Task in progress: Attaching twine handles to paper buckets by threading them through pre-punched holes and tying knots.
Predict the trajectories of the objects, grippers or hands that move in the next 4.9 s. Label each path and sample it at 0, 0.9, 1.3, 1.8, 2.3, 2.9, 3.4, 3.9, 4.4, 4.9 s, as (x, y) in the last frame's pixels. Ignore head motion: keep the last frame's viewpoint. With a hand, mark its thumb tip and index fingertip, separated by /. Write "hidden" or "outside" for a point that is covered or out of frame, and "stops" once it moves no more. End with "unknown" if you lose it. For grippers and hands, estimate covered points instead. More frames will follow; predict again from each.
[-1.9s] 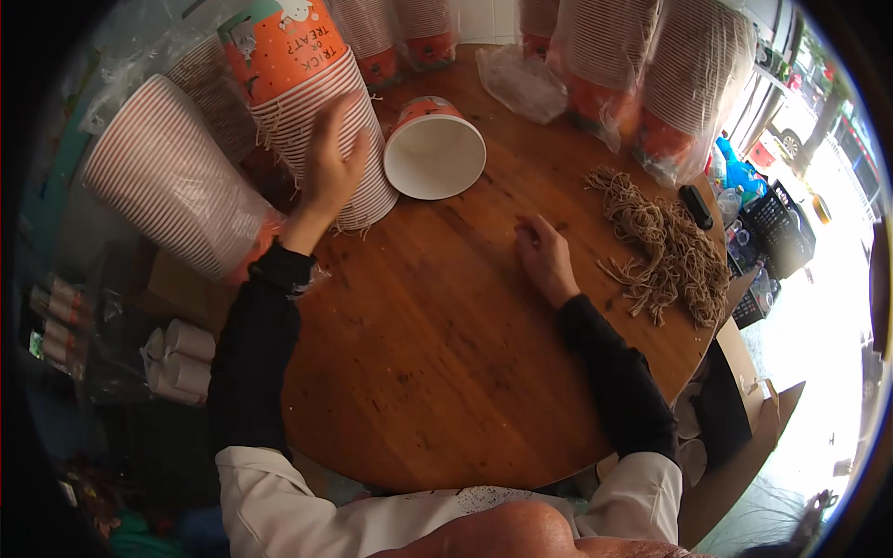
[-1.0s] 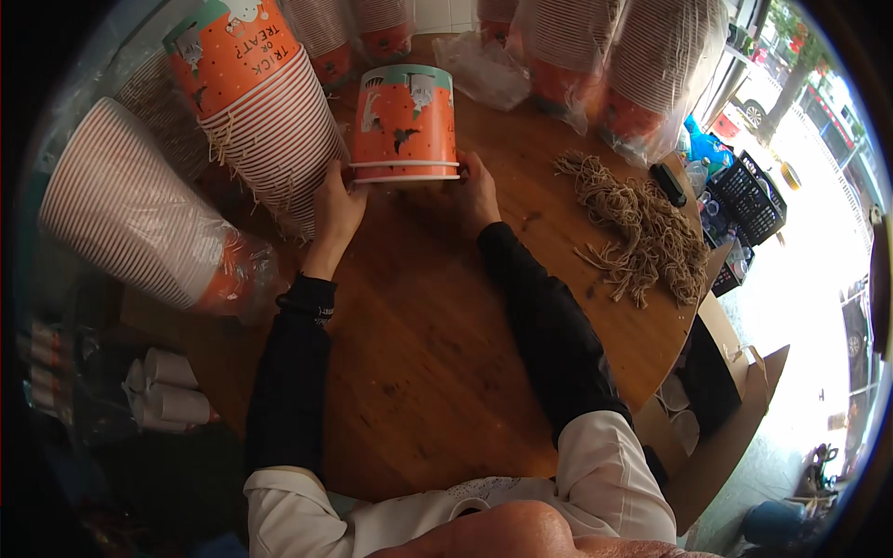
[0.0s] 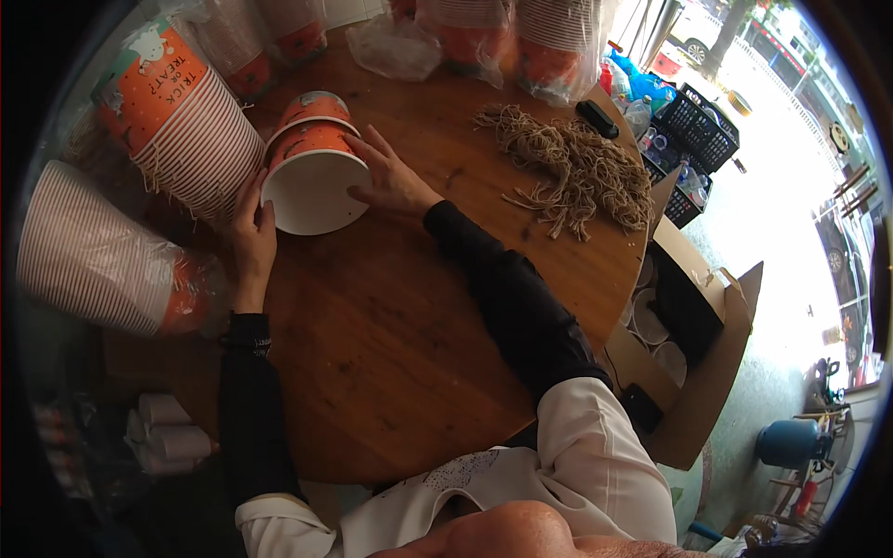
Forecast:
orange Halloween paper bucket: (315, 181) (307, 260) (334, 270) (334, 270) (334, 270) (334, 270) (336, 265) (339, 262) stops
orange Halloween paper bucket: (313, 114) (310, 153) stops
strand of twine: hidden (517, 197) (492, 218) (452, 278) (465, 285) (465, 293) (414, 274) (412, 272) (404, 275) (400, 275)
bundle of twine pieces: (572, 167) (572, 167) (567, 169) (541, 209) stops
left hand: (270, 200)/(263, 172) (240, 287)/(224, 252) (270, 304)/(254, 271) (431, 346)/(413, 347) (412, 336)/(411, 344) (410, 346)/(409, 341) (390, 300)/(381, 261) (390, 294)/(391, 266) (393, 293)/(393, 271) (395, 275)/(401, 275)
right hand: (361, 181)/(354, 134) (529, 199)/(532, 198) (502, 205)/(501, 206) (444, 332)/(440, 319) (443, 350)/(438, 334) (431, 345)/(430, 334) (415, 277)/(418, 280) (407, 275)/(408, 280) stops

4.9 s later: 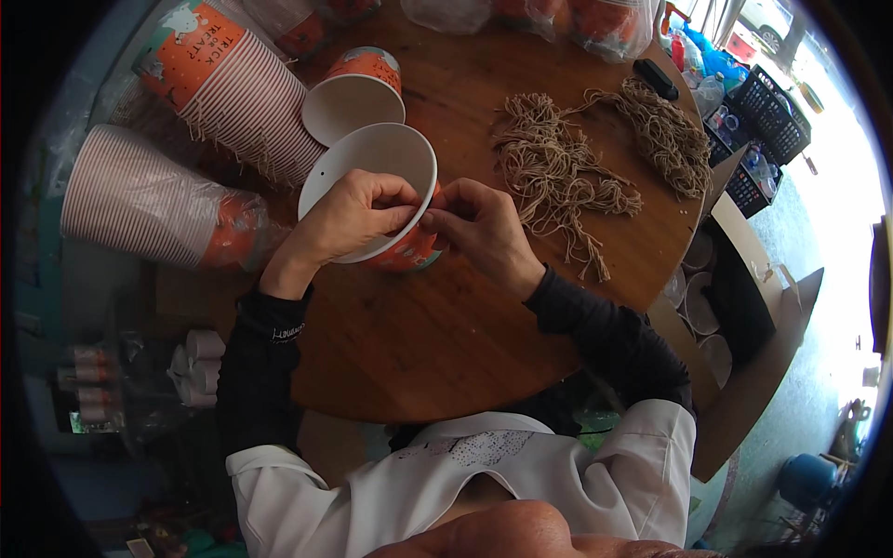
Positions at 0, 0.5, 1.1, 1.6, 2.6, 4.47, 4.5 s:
orange Halloween paper bucket: (371, 195) (368, 216) (373, 218) (359, 216) (356, 242) (397, 121) (396, 120)
strand of twine: (426, 209) (423, 208) (436, 211) (479, 159) (434, 228) (453, 198) (453, 198)
bundle of twine pieces: (586, 162) (586, 162) (586, 162) (625, 123) (627, 132) stops
left hand: (419, 208)/(426, 209) (406, 199)/(416, 206) (415, 201)/(418, 209) (372, 176)/(382, 188) (402, 158)/(404, 139) (431, 164)/(436, 155) (435, 163)/(441, 155)
right hand: (429, 214)/(436, 213) (431, 214)/(432, 217) (456, 204)/(459, 200) (604, 143)/(607, 132) (416, 175)/(423, 169) (470, 178)/(467, 164) (468, 180)/(465, 167)

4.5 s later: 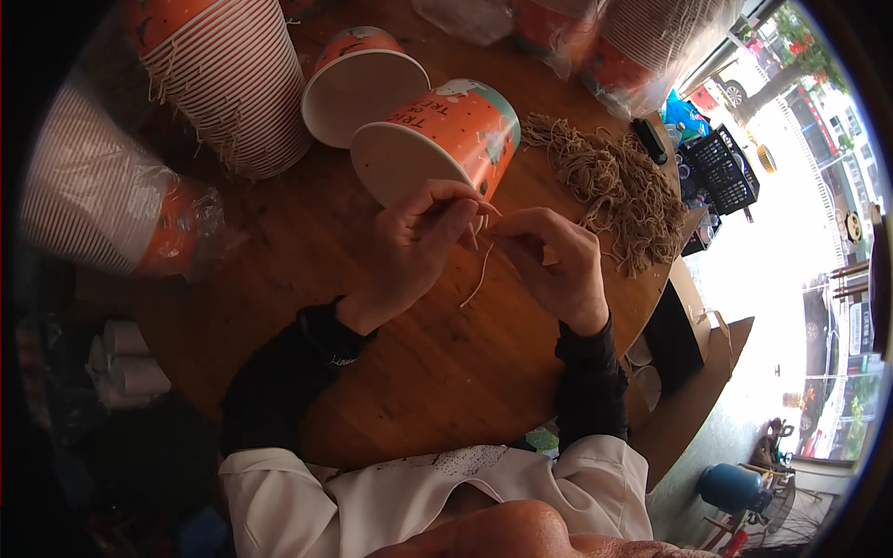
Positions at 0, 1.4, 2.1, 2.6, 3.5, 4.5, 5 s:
orange Halloween paper bucket: (435, 144) (444, 145) (443, 147) (449, 148) stops
left hand: (475, 211)/(481, 200) (474, 198)/(486, 203) (491, 223)/(499, 214) (487, 219)/(484, 216) (482, 212)/(491, 205) (471, 199)/(475, 189) (478, 219)/(484, 205)
right hand: (504, 235)/(508, 223) (526, 199)/(523, 195) (539, 199)/(540, 208) (537, 205)/(547, 215) (514, 210)/(516, 202) (488, 225)/(494, 216) (492, 223)/(498, 212)

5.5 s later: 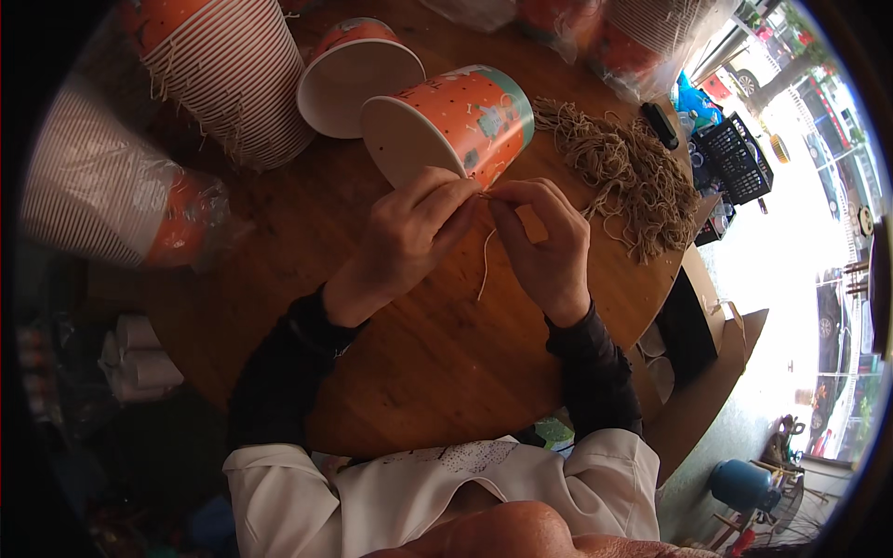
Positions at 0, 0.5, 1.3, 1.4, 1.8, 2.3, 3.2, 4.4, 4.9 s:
orange Halloween paper bucket: (446, 128) (459, 133) (452, 132) (453, 133) (455, 131) (455, 134) (453, 123) (502, 153) (492, 359)
strand of twine: (488, 237) (490, 237) (491, 230) (492, 230) (484, 234) (484, 231) (495, 237) (583, 185) (540, 145)
left hand: (474, 200)/(483, 183) (483, 205)/(496, 204) (476, 195)/(490, 184) (473, 195)/(486, 184) (470, 197)/(476, 186) (467, 195)/(472, 189) (499, 208)/(508, 179) (506, 198)/(514, 191) (539, 238)/(516, 182)
right hand: (499, 205)/(500, 192) (498, 199)/(500, 188) (511, 195)/(511, 183) (509, 194)/(510, 186) (508, 194)/(506, 193) (514, 190)/(511, 189) (521, 196)/(525, 188) (677, 174)/(688, 150) (620, 73)/(625, 61)

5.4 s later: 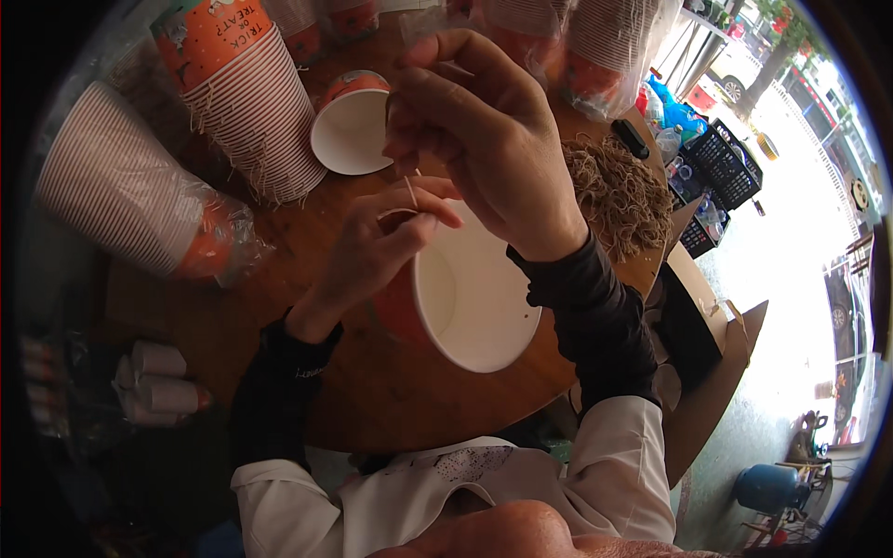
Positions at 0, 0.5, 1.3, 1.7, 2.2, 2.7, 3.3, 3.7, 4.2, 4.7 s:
orange Halloween paper bucket: (460, 290) (413, 280) (403, 229) (403, 229) (403, 229) (403, 229) (398, 223) (395, 225) (397, 226) (377, 243)
strand of twine: (410, 190) (387, 175) (475, 236) (456, 252) (468, 234) (453, 231) (436, 225) (429, 226) (429, 227) (438, 219)
left hand: (431, 215)/(450, 218) (374, 213)/(386, 195) (381, 203)/(390, 181) (458, 286)/(502, 306) (494, 323)/(481, 323) (456, 347)/(455, 344) (408, 285)/(422, 258) (412, 283)/(426, 259) (417, 288)/(428, 271) (416, 267)/(419, 263)
right hand: (418, 75)/(408, 59) (410, 126)/(407, 119) (590, 227)/(568, 225) (552, 234)/(535, 234) (538, 275)/(529, 264) (471, 341)/(464, 336) (439, 289)/(436, 296) (432, 283)/(428, 289) (434, 277)/(430, 285) (451, 279)/(453, 273)

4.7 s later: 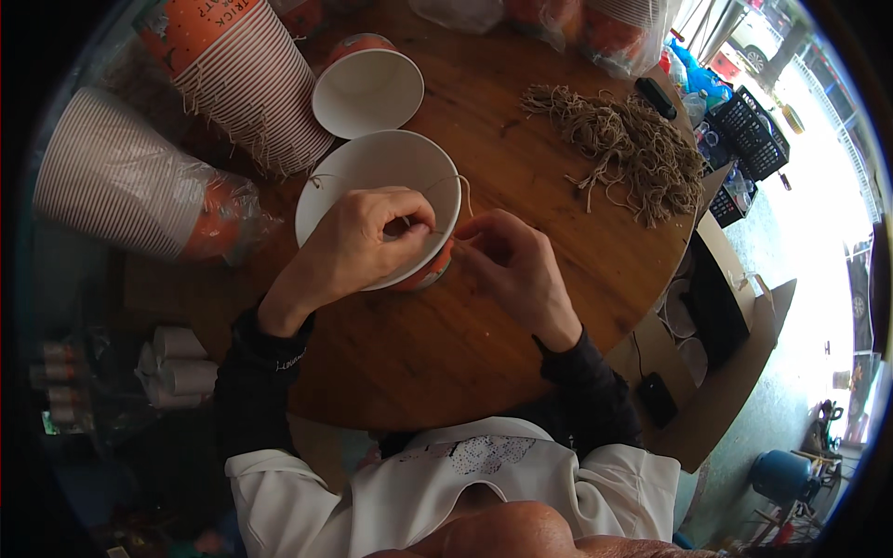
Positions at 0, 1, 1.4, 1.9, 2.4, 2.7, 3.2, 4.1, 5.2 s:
orange Halloween paper bucket: (380, 206) (353, 217) (353, 217) (353, 217) (350, 153) (331, 142) (321, 152) (313, 157) (351, 164)
strand of twine: (449, 179) (430, 256) (420, 159) (404, 179) (404, 154) (390, 133) (383, 137) (363, 137) (390, 159)
left hand: (427, 232)/(430, 227) (436, 247)/(433, 217) (411, 206)/(408, 194) (417, 158)/(421, 159) (401, 161)/(412, 169) (386, 143)/(400, 142) (382, 143)/(388, 135) (373, 153)/(383, 150) (380, 158)/(374, 148)
right hand: (466, 243)/(468, 237) (433, 246)/(433, 227) (449, 224)/(453, 179) (423, 184)/(409, 138) (442, 135)/(407, 118) (417, 128)/(406, 113) (403, 149)/(397, 142) (390, 166)/(383, 154) (405, 171)/(405, 160)

